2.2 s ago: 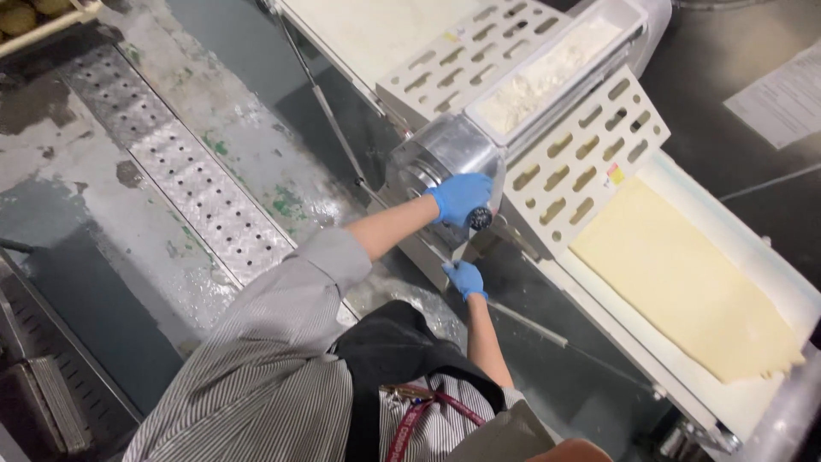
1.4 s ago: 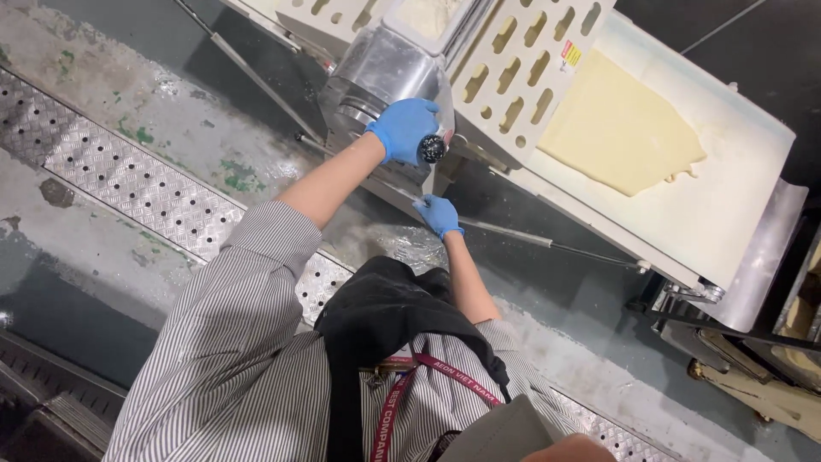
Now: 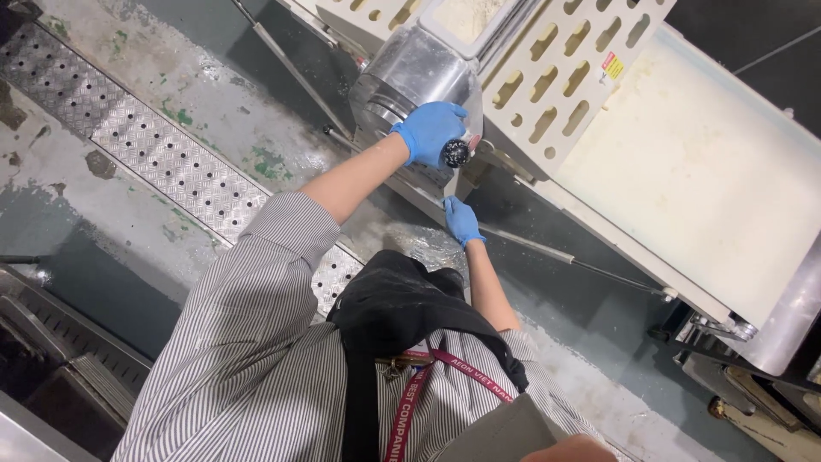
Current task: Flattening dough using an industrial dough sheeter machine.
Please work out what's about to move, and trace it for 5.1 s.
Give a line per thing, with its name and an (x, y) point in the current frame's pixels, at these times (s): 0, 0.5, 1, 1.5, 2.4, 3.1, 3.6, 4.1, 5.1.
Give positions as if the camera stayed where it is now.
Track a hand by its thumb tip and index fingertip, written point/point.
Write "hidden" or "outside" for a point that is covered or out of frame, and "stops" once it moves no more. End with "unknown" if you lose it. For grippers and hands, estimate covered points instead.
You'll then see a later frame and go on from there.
pale yellow dough sheet: outside outside outside outside outside outside outside outside (535, 97)
thickness lever with large black knob: (454, 154) (454, 153) (451, 156) (449, 178) (269, 125) stops
direction control bar with small black ends: (391, 171) (397, 172) (395, 170) (382, 190) (366, 174) stops
left hand: (454, 154)/(444, 145) (455, 153)/(451, 142) (451, 162)/(447, 145) (446, 177)/(442, 166) (481, 222)/(495, 198) (547, 212)/(550, 185) (543, 230)/(543, 200) (499, 205)/(484, 175) (505, 171)/(510, 168)
right hand: (446, 198)/(445, 200) (444, 200)/(444, 199) (444, 205)/(443, 209) (441, 232)/(445, 227) (614, 248)/(625, 250) (661, 254)/(707, 253) (619, 223)/(665, 211) (575, 203)/(609, 178) (591, 101)/(603, 80)

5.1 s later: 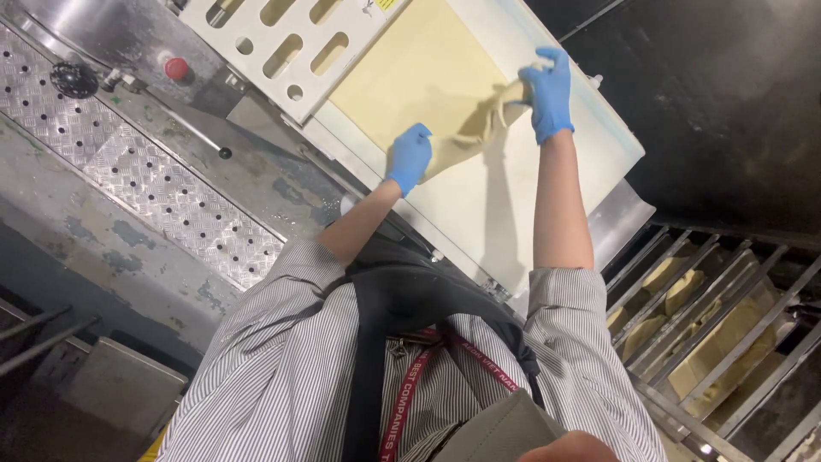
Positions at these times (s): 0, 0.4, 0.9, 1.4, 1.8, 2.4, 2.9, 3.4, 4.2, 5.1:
pale yellow dough sheet: (430, 87) (435, 78) (479, 111) (495, 105) (494, 136) (567, 218) (548, 221) (517, 215) (500, 202) (535, 215)
direction control bar with small black ends: (144, 92) (144, 92) (112, 91) (114, 69) stops
left hand: (421, 136)/(428, 133) (237, 92)/(218, 79) (196, 111)/(208, 127) (302, 100)/(292, 92) (363, 37)/(376, 32) (518, 249)/(517, 243) (551, 234)/(561, 218) (557, 121)/(550, 118) (471, 123)/(457, 118) (547, 216)/(550, 199)
right hand: (522, 71)/(539, 48) (415, 83)/(433, 47) (443, 167)/(468, 142) (460, 179)/(485, 154) (475, 187)/(501, 166) (536, 264)/(524, 239) (500, 256)/(498, 243) (486, 185)/(485, 173) (476, 198)/(477, 182) (504, 256)/(502, 255)

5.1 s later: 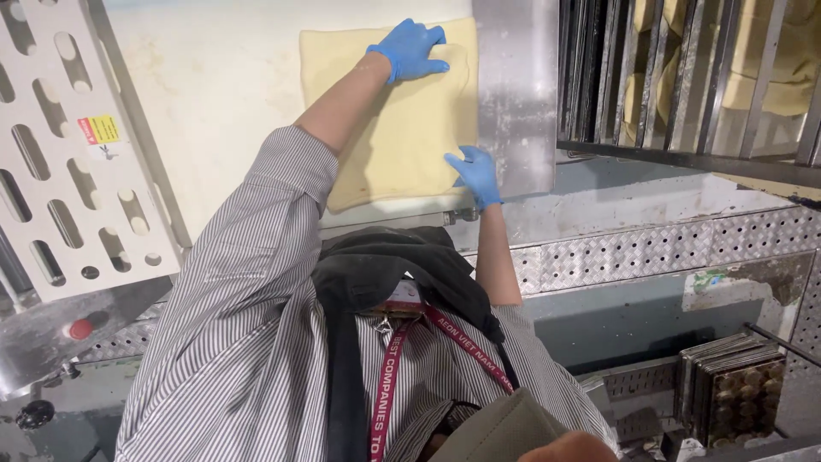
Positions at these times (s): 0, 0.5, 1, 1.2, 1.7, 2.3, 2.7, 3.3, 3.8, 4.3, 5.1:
pale yellow dough sheet: (395, 118) (398, 120) (390, 126) (396, 123) (393, 128) (403, 138) (397, 111) (298, 98) (335, 102) (315, 114) (281, 125)
left hand: (446, 70)/(437, 44) (444, 93)/(429, 64) (408, 88)/(407, 48) (362, 140)/(357, 95) (453, 148)/(492, 87) (433, 112)/(451, 107) (358, 54)/(363, 40) (273, 193)/(273, 172) (245, 92)/(247, 97) (231, 127)/(230, 141) (306, 207)/(275, 182)
right hand: (447, 155)/(453, 149) (443, 158)/(461, 155) (480, 146)/(504, 132) (462, 156)/(488, 127) (455, 172)/(459, 150) (444, 191)/(442, 174) (417, 139)/(418, 114) (367, 172)/(339, 154) (378, 80)/(393, 70) (368, 96)/(369, 100) (314, 161)/(314, 131)

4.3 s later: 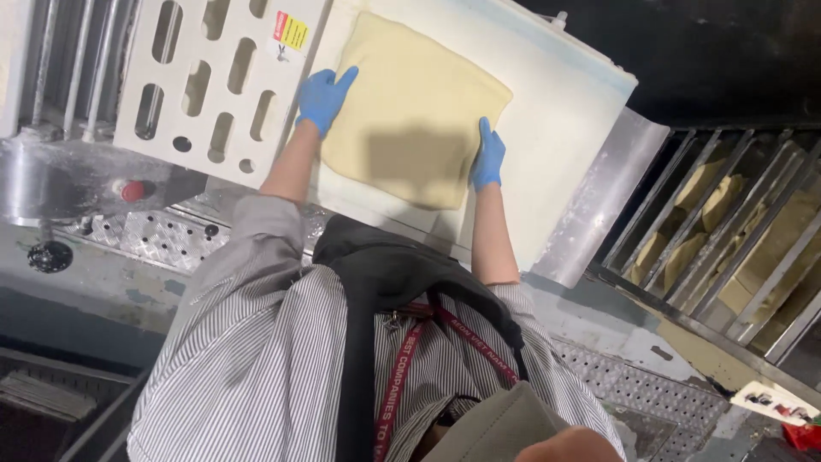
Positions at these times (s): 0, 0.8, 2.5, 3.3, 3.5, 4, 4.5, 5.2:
pale yellow dough sheet: (410, 112) (382, 107) (518, 106) stops
thickness lever with large black knob: (50, 257) (50, 257) (46, 145) (56, 171) (45, 169) (62, 169) (90, 160) (109, 168)
left hand: (359, 83)/(340, 92) (381, 185)/(368, 150) (46, 120)/(74, 124) (42, 147)/(67, 156) (22, 143)/(53, 152) (45, 148)/(63, 158) (73, 137)/(96, 145) (245, 199)/(226, 159)
right hand: (480, 125)/(474, 128) (420, 152)/(438, 129) unknown

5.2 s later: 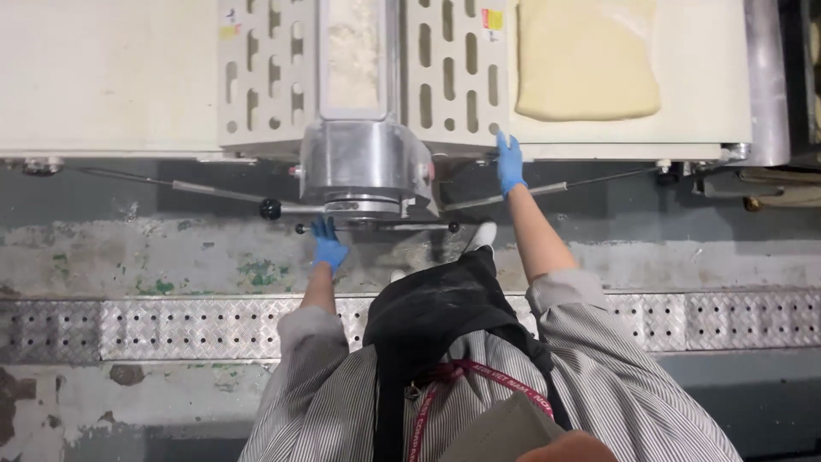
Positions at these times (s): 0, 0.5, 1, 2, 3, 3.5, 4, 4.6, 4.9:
thickness lever with large black knob: (271, 208) (271, 208) (277, 208) (277, 203) (262, 203) (267, 205) (273, 205) (293, 189) (300, 184)
direction control bar with small black ends: (377, 227) (379, 230) (382, 227) (377, 219) (355, 221) (362, 225) (362, 225) (370, 223) (404, 196)
left hand: (350, 244)/(328, 214) (308, 211)/(312, 204) (277, 173)/(287, 190) (271, 170)/(285, 186) (320, 178)/(299, 158) (322, 180)/(316, 171) (326, 181)/(323, 175) (326, 174)/(315, 153) (362, 154)/(318, 164)
right hand: (498, 133)/(498, 131) (523, 121)/(513, 118) (521, 114)/(512, 113) (435, 219)/(446, 214) (421, 241)/(421, 205) (407, 108)/(390, 83) (429, 119)/(443, 80) (427, 226)/(437, 220) (454, 167)/(446, 162)

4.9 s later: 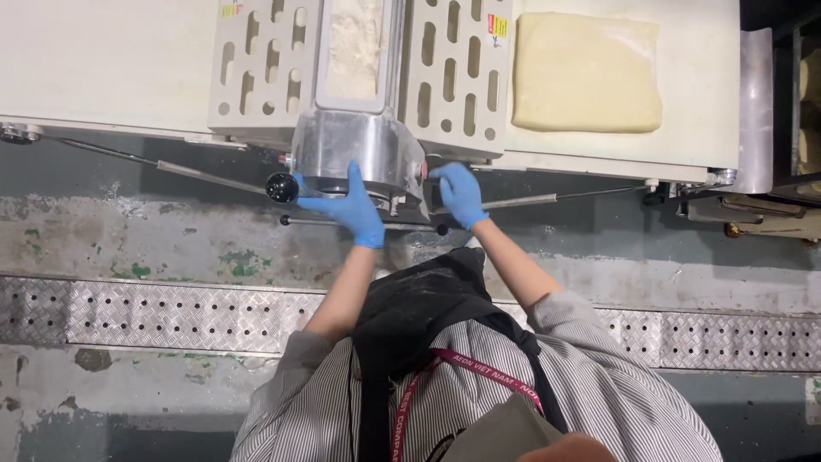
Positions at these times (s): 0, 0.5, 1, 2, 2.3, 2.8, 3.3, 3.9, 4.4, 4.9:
thickness lever with large black knob: (281, 187) (284, 186) (279, 187) (300, 187) (301, 178) (324, 179) (331, 181) (340, 191) (331, 190) (355, 177)
left hand: (348, 161)/(301, 169) (345, 149)/(293, 194) (335, 151)/(289, 191) (355, 164)/(317, 147) (355, 158)/(332, 145) (352, 165)/(322, 142) (365, 165)/(366, 157) (371, 172)/(383, 173) (355, 167)/(372, 170) (370, 166)/(384, 165)
right hand: (440, 180)/(433, 175) (409, 107)/(395, 67) (393, 56)/(398, 6) (426, 217)/(436, 217) (424, 224)/(435, 219) (422, 244)/(424, 204) (426, 247)/(425, 209) (434, 250)/(431, 212) (432, 246)/(430, 206) (432, 226)/(440, 221)

